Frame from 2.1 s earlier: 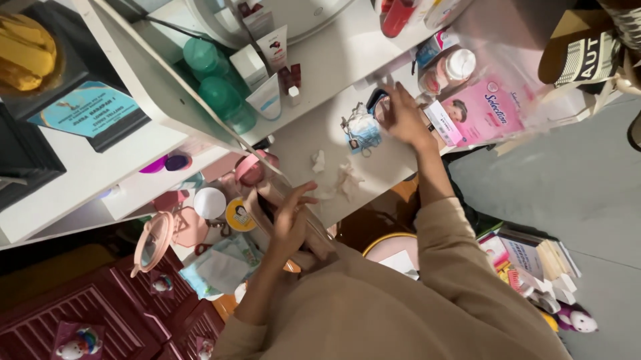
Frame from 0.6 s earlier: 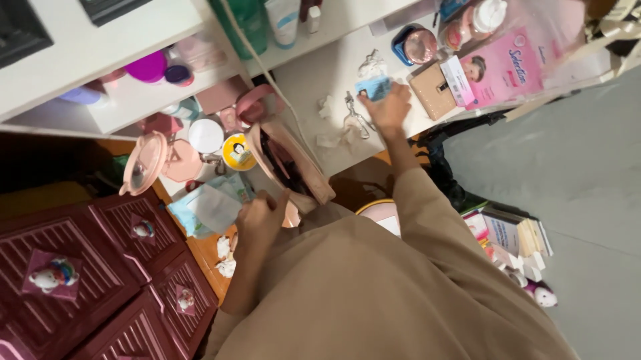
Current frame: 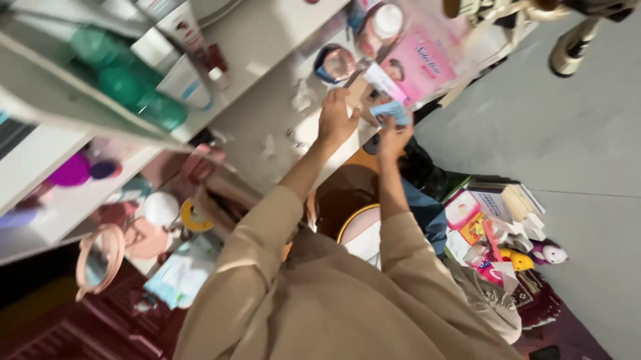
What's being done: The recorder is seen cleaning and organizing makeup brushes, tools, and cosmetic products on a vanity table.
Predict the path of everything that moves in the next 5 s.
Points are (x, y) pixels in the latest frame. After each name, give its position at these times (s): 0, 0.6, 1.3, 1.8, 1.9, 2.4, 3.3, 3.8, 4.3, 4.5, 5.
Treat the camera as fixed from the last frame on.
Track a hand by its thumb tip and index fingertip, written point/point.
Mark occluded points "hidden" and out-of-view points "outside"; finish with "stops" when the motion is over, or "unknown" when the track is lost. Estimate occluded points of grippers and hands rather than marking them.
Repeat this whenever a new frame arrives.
light blue card: (391, 112) (392, 82) hidden hidden hidden hidden (335, 240) (325, 305) (330, 333) (354, 317) (333, 299)
beige wallet: (361, 97) (364, 113) (350, 178) (362, 198) (353, 198) (328, 181) (301, 161) (329, 250) (358, 211) (348, 224) (335, 250)
left hand: (360, 108)/(351, 93) (375, 127)/(353, 81) (350, 182)/(333, 147) (337, 212)/(332, 186) (334, 232)/(343, 194) (302, 224)/(303, 209) (214, 223)/(232, 221) (302, 273)/(283, 256) (301, 310)/(283, 294) (288, 300)/(271, 284) (311, 269)/(303, 254)
right hand: (387, 112)/(392, 109) (386, 99)/(399, 72) (355, 189)/(349, 176) (372, 223)/(355, 194) (368, 222)/(350, 194) (332, 226)/(337, 189) (321, 253)/(316, 234) (337, 311)/(318, 293) outside/(332, 352) (359, 356)/(359, 335) (293, 341)/(292, 330)

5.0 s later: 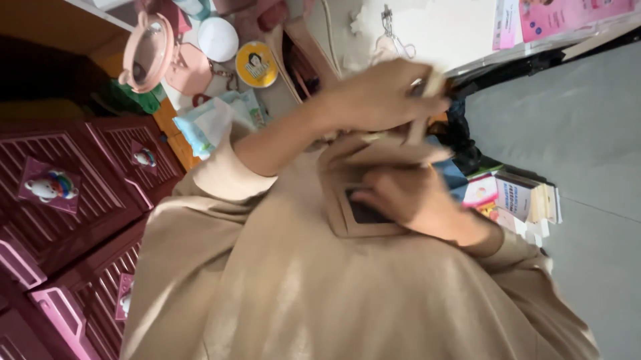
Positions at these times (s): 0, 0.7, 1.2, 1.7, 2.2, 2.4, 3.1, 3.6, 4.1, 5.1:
light blue card: (426, 170) (388, 164) (442, 159) (442, 156) (442, 145) (447, 131) (419, 99) (386, 68) (367, 43) hidden
beige wallet: (379, 170) (391, 147) (453, 131) (454, 130) (453, 120) (471, 110) (443, 75) (428, 35) (420, 21) (425, 36)
left hand: (443, 112)/(424, 104) (344, 186)/(348, 183) (382, 171)/(392, 143) (394, 174)/(402, 145) (407, 169)/(415, 130) (410, 151)/(416, 116) (405, 106)/(407, 76) (398, 58)/(386, 27) (381, 39)/(366, 16) (427, 46)/(413, 25)
right hand: (365, 194)/(372, 181) (387, 161)/(396, 145) (450, 156)/(483, 138) (450, 157)/(500, 141) (438, 146)/(472, 118) (441, 140)/(468, 125) (424, 101)/(425, 97) (404, 76)/(400, 58) (436, 58)/(483, 18) (440, 63)/(472, 25)

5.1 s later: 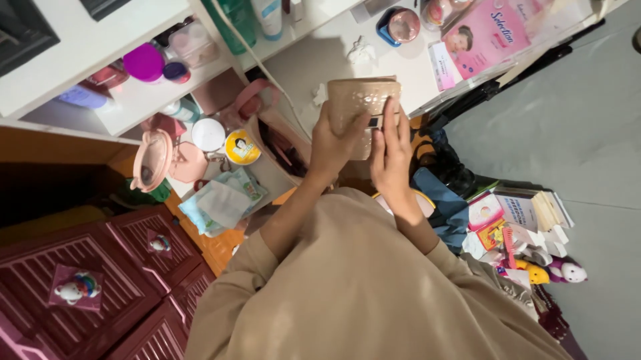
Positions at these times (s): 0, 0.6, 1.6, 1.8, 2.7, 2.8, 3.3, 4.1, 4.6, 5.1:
beige wallet: (363, 112) (363, 114) (372, 122) (375, 123) (410, 155) (413, 157) (390, 125) (423, 76) (429, 69) (437, 70)
left hand: (367, 119)/(352, 105) (368, 126)/(356, 103) (355, 122)/(361, 113) (366, 128)/(363, 116) (403, 177)/(394, 140) (404, 178)/(398, 141) (395, 139)/(379, 119) (424, 93)/(412, 80) (429, 80)/(415, 64) (388, 104)/(380, 86)
right hand: (381, 130)/(394, 99) (378, 129)/(379, 115) (388, 131)/(393, 121) (388, 133)/(397, 121) (407, 171)/(442, 126) (411, 173)/(449, 125) (404, 144)/(438, 111) (448, 79)/(457, 87) (464, 76)/(455, 87) (400, 38)/(417, 11)

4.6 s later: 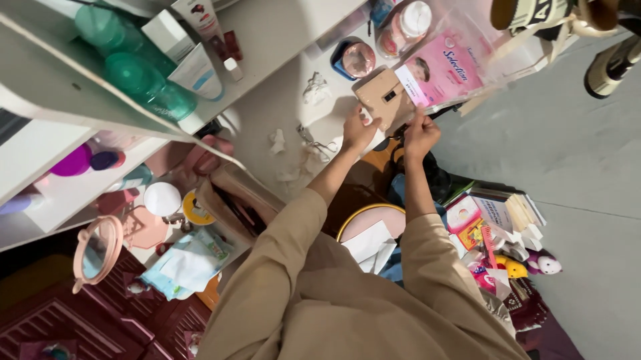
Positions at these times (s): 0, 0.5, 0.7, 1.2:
blue jar with round rose-gold top: (355, 59) (346, 59) (337, 65) (332, 60)
left hand: (380, 118)/(365, 101) (334, 162)/(324, 142) (305, 191)/(295, 170) (261, 221)/(249, 203)
right hand: (418, 108)/(410, 118) (343, 79)/(357, 50) (329, 85)/(337, 48) (318, 81)/(332, 47)

